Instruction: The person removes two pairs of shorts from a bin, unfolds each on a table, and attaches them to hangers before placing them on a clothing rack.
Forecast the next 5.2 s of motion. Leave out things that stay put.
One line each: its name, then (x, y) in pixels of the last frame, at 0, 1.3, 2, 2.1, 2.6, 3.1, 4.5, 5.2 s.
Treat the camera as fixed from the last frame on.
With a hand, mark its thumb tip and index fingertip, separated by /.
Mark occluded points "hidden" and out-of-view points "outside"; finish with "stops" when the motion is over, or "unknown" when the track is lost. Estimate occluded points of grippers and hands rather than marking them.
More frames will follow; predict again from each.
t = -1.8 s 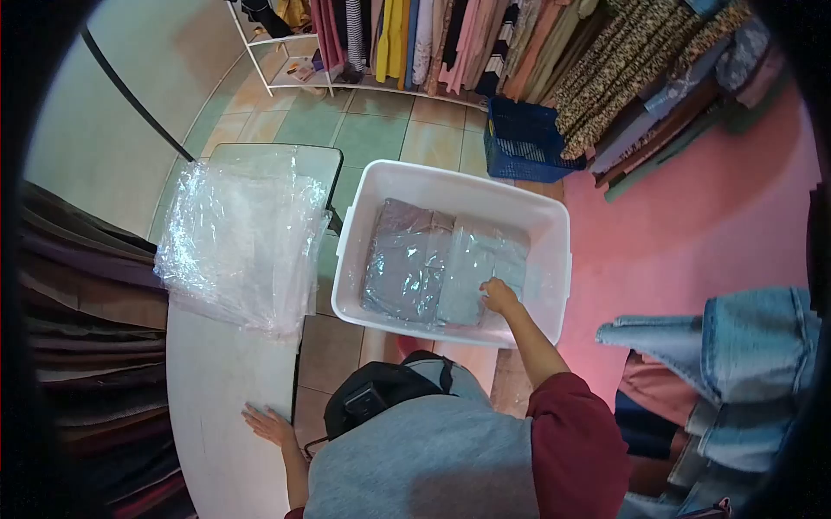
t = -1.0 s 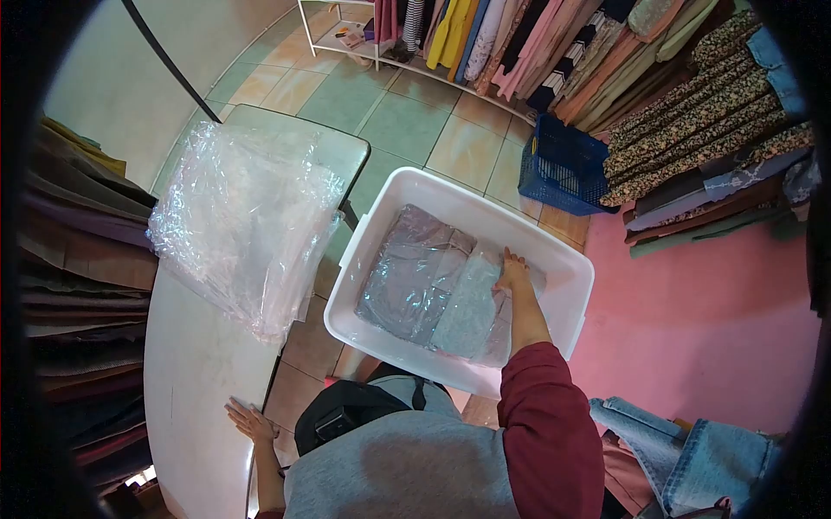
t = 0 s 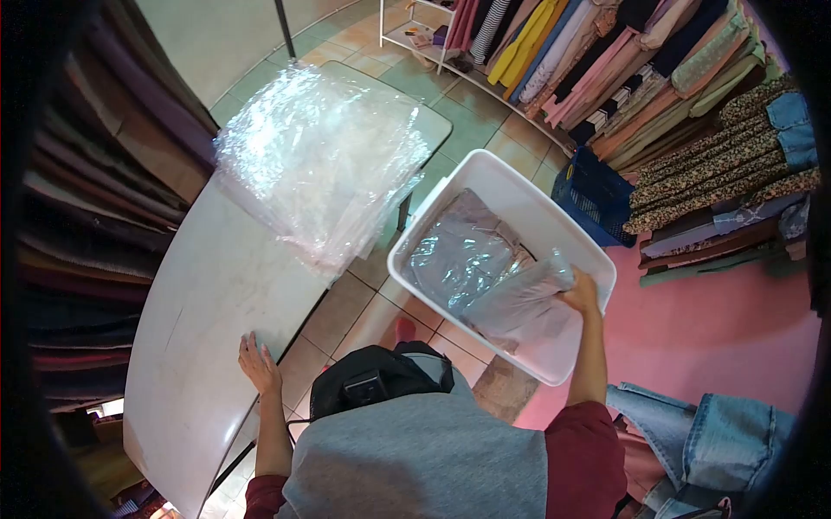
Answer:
grey drawstring sweatpants: (522, 301) (197, 350) (166, 372) (170, 369) (177, 371) (202, 371) (207, 366) (219, 282)
clear plastic garment bag: (522, 301) (197, 350) (163, 376) (167, 373) (174, 373) (199, 375) (207, 367) (172, 403)
left hand: (262, 346)/(247, 333) (195, 411)/(208, 409) (197, 404)/(174, 405) (206, 403)/(181, 401) (185, 425)/(184, 422) (183, 416)/(189, 414) (175, 412)/(180, 411) (187, 460)/(187, 459)
right hand: (556, 293)/(564, 268) (271, 348)/(254, 328) (225, 378)/(214, 362) (217, 372)/(203, 361) (198, 342)/(203, 342) (201, 323)/(203, 312) (194, 340)/(196, 330) (216, 254)/(216, 217)

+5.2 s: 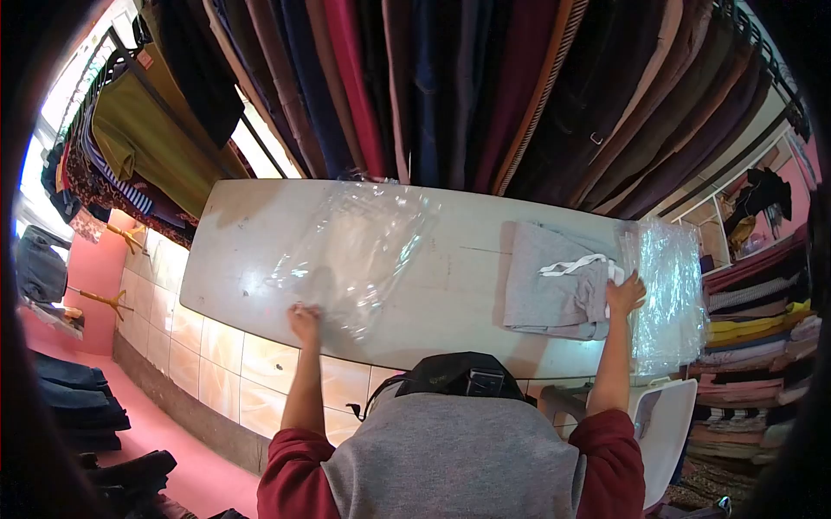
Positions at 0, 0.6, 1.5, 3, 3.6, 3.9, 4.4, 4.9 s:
clear plastic garment bag: (357, 257) (375, 259) (388, 277) (656, 264) (659, 291) (663, 298) stops
left hand: (300, 304)/(300, 301) (334, 311)/(321, 292) (350, 255)/(331, 230) (408, 320)/(386, 300) (402, 325)/(380, 313) (407, 325)/(383, 312) (399, 323)/(393, 315) (374, 339)/(374, 330)
right hand: (608, 285)/(634, 273) (397, 316)/(405, 282) (418, 257)/(432, 229) (698, 286)/(699, 288) (701, 294)/(705, 298) (705, 290)/(714, 291) (597, 290)/(604, 290) (637, 316)/(651, 317)

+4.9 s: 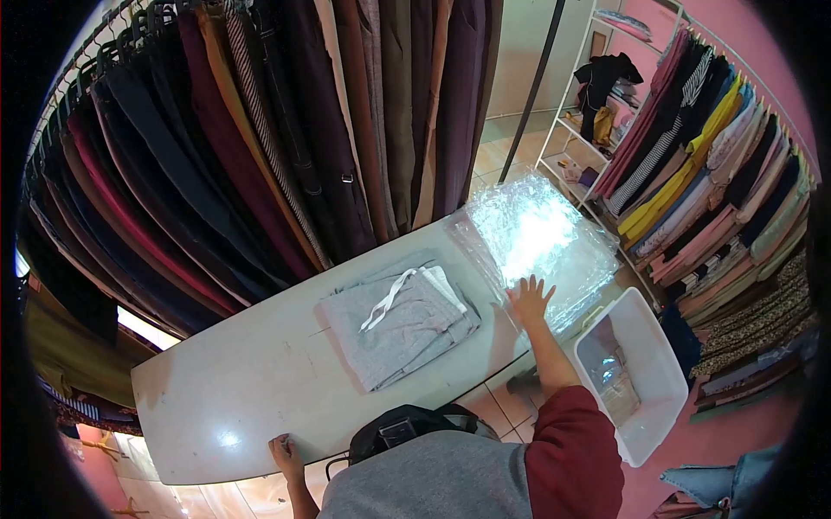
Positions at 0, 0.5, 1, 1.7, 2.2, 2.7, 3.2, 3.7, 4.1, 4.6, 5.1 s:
grey drawstring sweatpants: (400, 320) (390, 323) (349, 339) (337, 353) (372, 431) (420, 430) (393, 446) (369, 440) (369, 429) (374, 400) (369, 373)
left hand: (290, 444)/(286, 437) (307, 396)/(300, 388) (301, 407)/(289, 389) (256, 415)/(257, 408) (317, 482)/(317, 467) (350, 488)/(338, 479) outside/(366, 499) outside/(279, 509) (275, 518)/(249, 514) (259, 451)/(252, 455) (327, 405)/(302, 381)
right hand: (510, 289)/(529, 278) (442, 309)/(451, 295) (288, 427)/(275, 412) (389, 361)/(389, 347) (460, 465)/(464, 427) (468, 459)/(467, 445) (460, 474)/(458, 435) (452, 483)/(453, 468) (458, 474)/(470, 464) (416, 425)/(441, 398) (395, 386)/(409, 355)

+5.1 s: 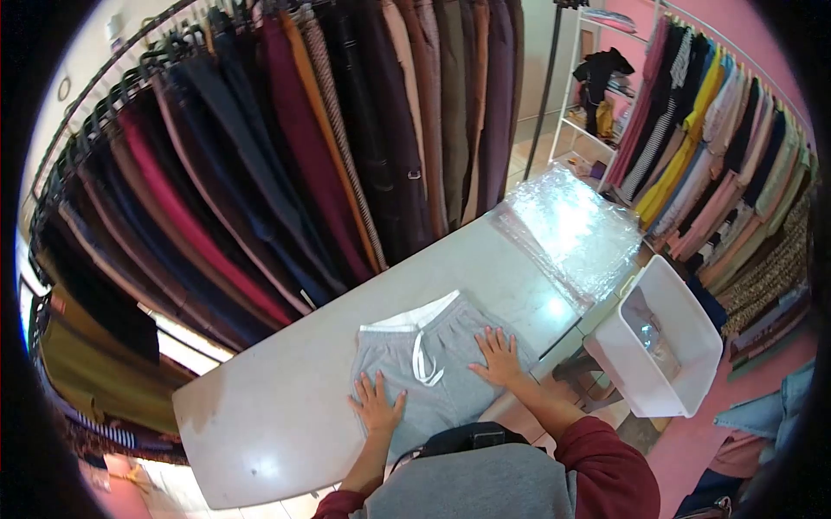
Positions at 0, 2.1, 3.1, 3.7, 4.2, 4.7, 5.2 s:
black clip hanger: hidden hidden (463, 278) (404, 353) (385, 336) stops

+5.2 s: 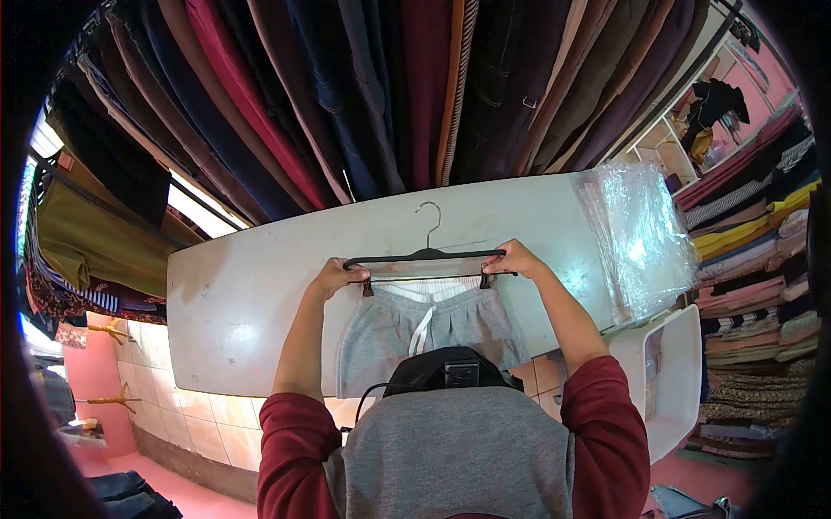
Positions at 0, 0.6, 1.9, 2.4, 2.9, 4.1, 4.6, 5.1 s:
left hand: (368, 276)/(364, 271) (359, 251)/(362, 253) (366, 287)/(364, 282) (361, 285)/(361, 282) (360, 284)/(359, 280) (479, 263)/(478, 258) (482, 261)/(480, 258) (487, 271)/(485, 261)
right hand: (487, 272)/(488, 264) (424, 254)/(423, 226) (373, 272)/(376, 263) (370, 273)/(371, 264) (386, 263)/(382, 226) (489, 285)/(493, 275) (491, 287)/(496, 283) (496, 280)/(498, 277)

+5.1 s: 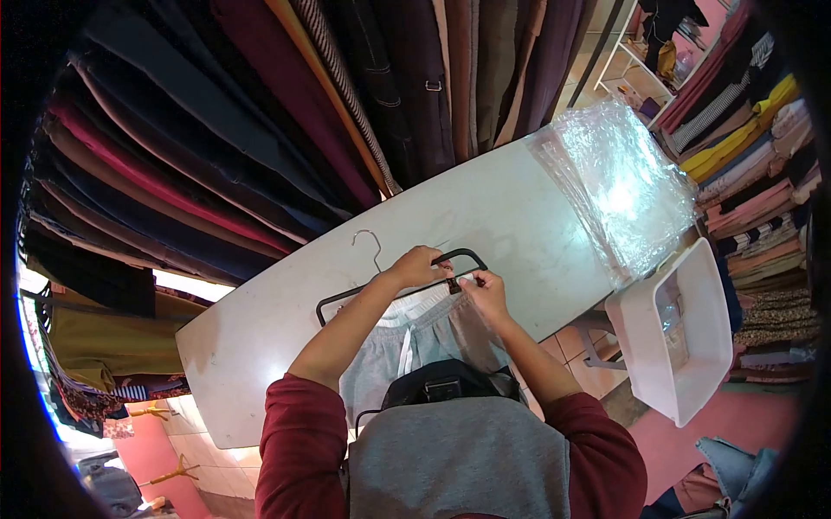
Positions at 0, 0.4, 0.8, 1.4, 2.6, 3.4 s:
grey drawstring sweatpants: (418, 337) (419, 346) (400, 374) (334, 393) (697, 300) (757, 53)
black clip hanger: (393, 279) (379, 294) (363, 298) hidden (803, 201) hidden
left hand: (449, 277)/(447, 265) (440, 280)/(439, 265) (322, 379)/(312, 366) (404, 418)/(345, 428) (424, 378)/(409, 331) unknown
right hand: (465, 281)/(467, 277) (445, 286)/(450, 264) (435, 282)/(447, 277) outside/(418, 340) (786, 292)/(778, 296) unknown

